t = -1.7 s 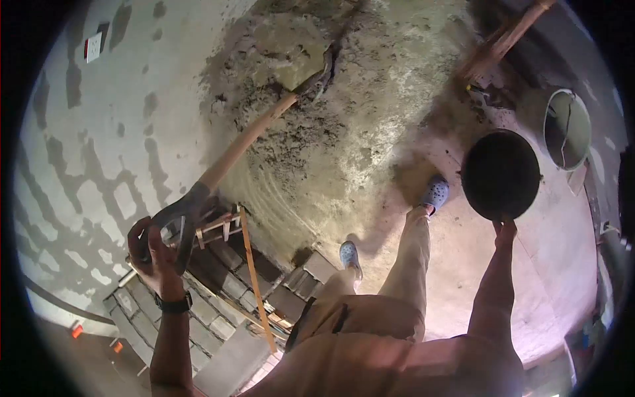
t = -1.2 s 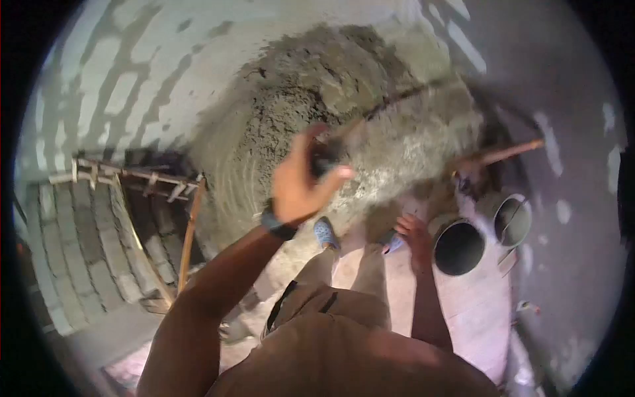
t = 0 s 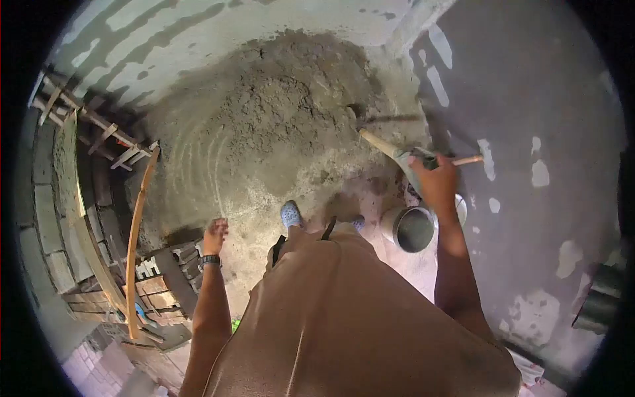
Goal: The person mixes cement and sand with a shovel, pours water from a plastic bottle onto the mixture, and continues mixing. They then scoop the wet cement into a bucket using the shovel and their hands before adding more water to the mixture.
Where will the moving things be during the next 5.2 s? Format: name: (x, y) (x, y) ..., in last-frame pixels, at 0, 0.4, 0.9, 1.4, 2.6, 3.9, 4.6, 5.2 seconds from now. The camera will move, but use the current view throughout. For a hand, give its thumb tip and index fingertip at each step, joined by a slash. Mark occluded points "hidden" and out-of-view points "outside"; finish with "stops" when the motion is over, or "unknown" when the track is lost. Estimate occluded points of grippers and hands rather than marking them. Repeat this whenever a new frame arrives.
wooden-handled shovel: (382, 146) (415, 161) (402, 195) (374, 212) (356, 209) (381, 215) (384, 129) (396, 225)
left hand: (227, 222)/(225, 220) (308, 189)/(300, 184) (385, 180)/(384, 189) (381, 212)/(380, 214) (365, 208)/(363, 211) (386, 213)/(384, 214) (376, 117)/(374, 118) (402, 216)/(400, 218)
right hand: (407, 157)/(417, 156) (419, 185)/(425, 185) (454, 264)/(446, 267) (414, 284)/(408, 282) (398, 294)/(393, 294) (413, 282)/(409, 280) (398, 191)/(403, 192) (440, 295)/(434, 299)

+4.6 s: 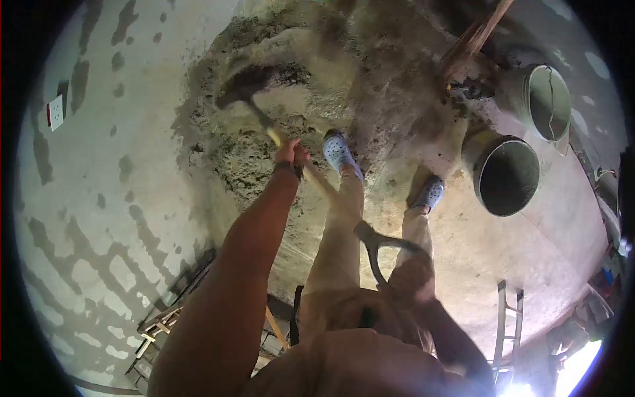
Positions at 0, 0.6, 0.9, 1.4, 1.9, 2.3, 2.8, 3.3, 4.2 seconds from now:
wooden-handled shovel: (310, 172) (469, 226) (388, 149) (292, 141) (301, 217) (448, 226) (336, 145) (273, 208) (470, 147)
left hand: (299, 129)/(298, 135) (471, 208)/(470, 210) (375, 128)/(378, 131) (280, 119)/(282, 123) (287, 183)/(291, 183) (445, 207)/(448, 209) (317, 120)/(319, 124) (256, 172)/(258, 176) (463, 115)/(464, 121)
right hand: (400, 281)/(407, 282) (533, 339)/(526, 342) (511, 234)/(504, 241) (467, 222)/(464, 231) (437, 300)/(443, 298) (537, 339)/(528, 343) (471, 185)/(464, 199) (425, 285)/(434, 286) (562, 277)/(554, 285)

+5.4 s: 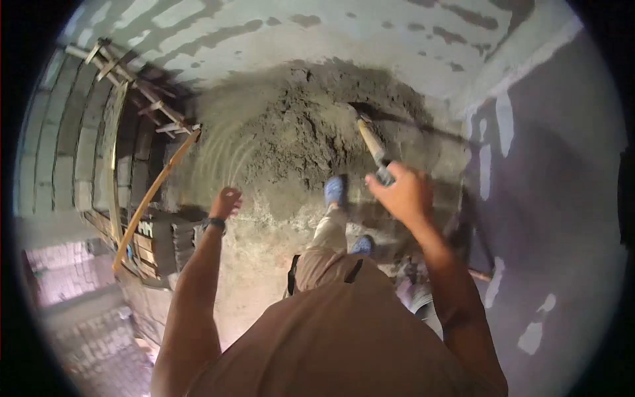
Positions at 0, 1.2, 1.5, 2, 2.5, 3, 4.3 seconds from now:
wooden-handled shovel: (371, 142) (219, 159) (210, 199) (202, 165) (146, 193) (157, 196) (257, 178)
left hand: (241, 191)/(239, 190) (173, 265)/(176, 265) (177, 274)/(179, 273) (176, 274)/(178, 274) (169, 261)/(172, 261) (181, 290)/(183, 291) (174, 278)/(177, 277)
right hand: (377, 173)/(395, 172) (225, 136)/(247, 142) (218, 221)/(229, 216) (203, 167)/(219, 155) (147, 210)/(159, 193) (152, 197)/(168, 202) (256, 226)/(273, 213)

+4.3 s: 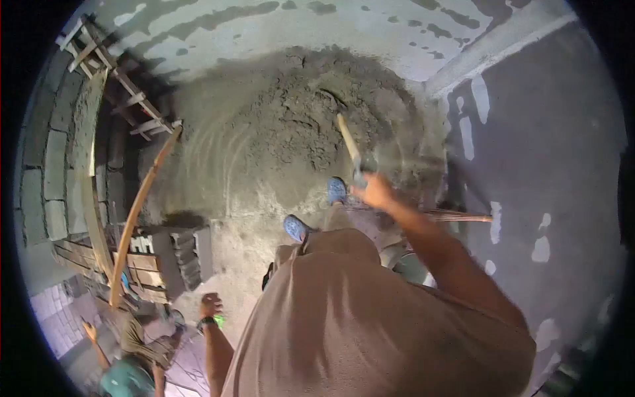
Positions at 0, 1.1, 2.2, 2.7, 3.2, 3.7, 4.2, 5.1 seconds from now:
wooden-handled shovel: (348, 139) (393, 118) (388, 107) (376, 123) (387, 75) (345, 68) (313, 58) (447, 128)
left hand: (212, 291)/(213, 290) (202, 262)/(202, 261) (206, 278)/(206, 277) (205, 289)/(206, 289) (211, 267)/(211, 269) (203, 139)/(204, 140) (178, 198)/(178, 203) (338, 136)/(344, 121)
right hand: (356, 185)/(365, 172) (450, 110)/(456, 105) (404, 102)/(419, 100) (388, 123)/(402, 122) (437, 54)/(435, 54) (340, 111)/(334, 109) (326, 63)/(342, 65) (440, 145)/(437, 154)

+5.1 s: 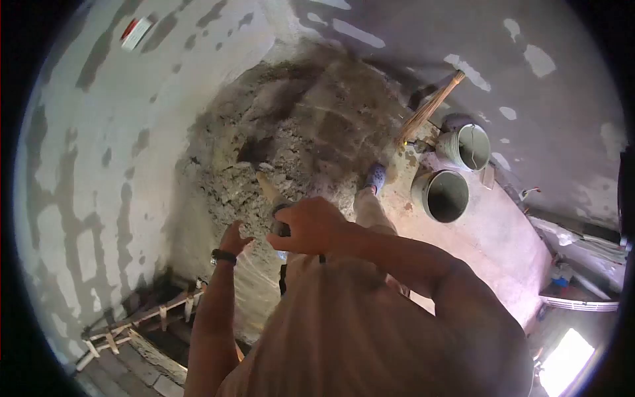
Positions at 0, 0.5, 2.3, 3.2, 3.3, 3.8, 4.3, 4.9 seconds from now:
wooden-handled shovel: (268, 190) (405, 138) (393, 140) (327, 85) (329, 98) (409, 145) (379, 136) (344, 88)
left hand: (254, 236)/(243, 218) (390, 139)/(389, 137) (385, 130)/(389, 128) (307, 102)/(308, 98) (303, 117)/(303, 114) (404, 142)/(408, 141) (370, 135)/(372, 134) (324, 98)/(324, 93)
right hand: (276, 240)/(295, 227) (506, 176)/(500, 182) (488, 190)/(488, 196) (409, 68)/(412, 73) (419, 85)/(420, 91) (510, 182)/(505, 189) (466, 155)/(464, 158) (456, 99)/(459, 107)

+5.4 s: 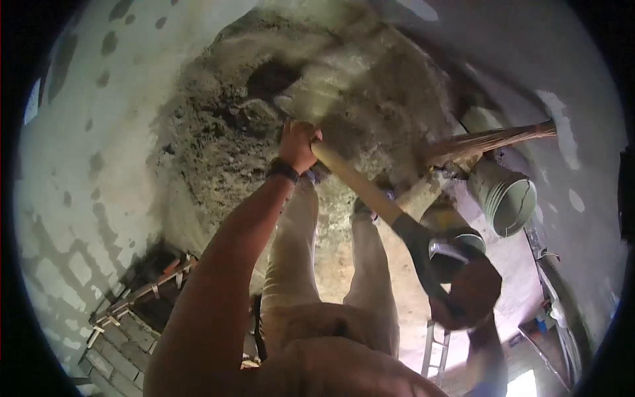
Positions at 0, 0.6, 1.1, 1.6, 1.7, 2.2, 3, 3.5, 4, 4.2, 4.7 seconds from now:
wooden-handled shovel: (335, 164) (390, 86) (234, 60) (316, 96) (346, 82) (211, 59) (121, 351) (194, 351) outside (147, 348) outside
left hand: (320, 145)/(319, 140) (377, 79)/(383, 77) (237, 74)/(238, 67) (309, 89)/(314, 83) (339, 76)/(345, 71) (234, 65)/(232, 60) (213, 327)/(197, 315) (250, 361)/(247, 355) (239, 369)/(239, 366) (255, 371)/(254, 368) (226, 365)/(225, 361)
right hand: (465, 282)/(466, 280) (525, 220)/(512, 225) outside (527, 242)/(506, 253) (504, 239)/(479, 260) outside (122, 359)/(118, 357) outside/(246, 387) unknown

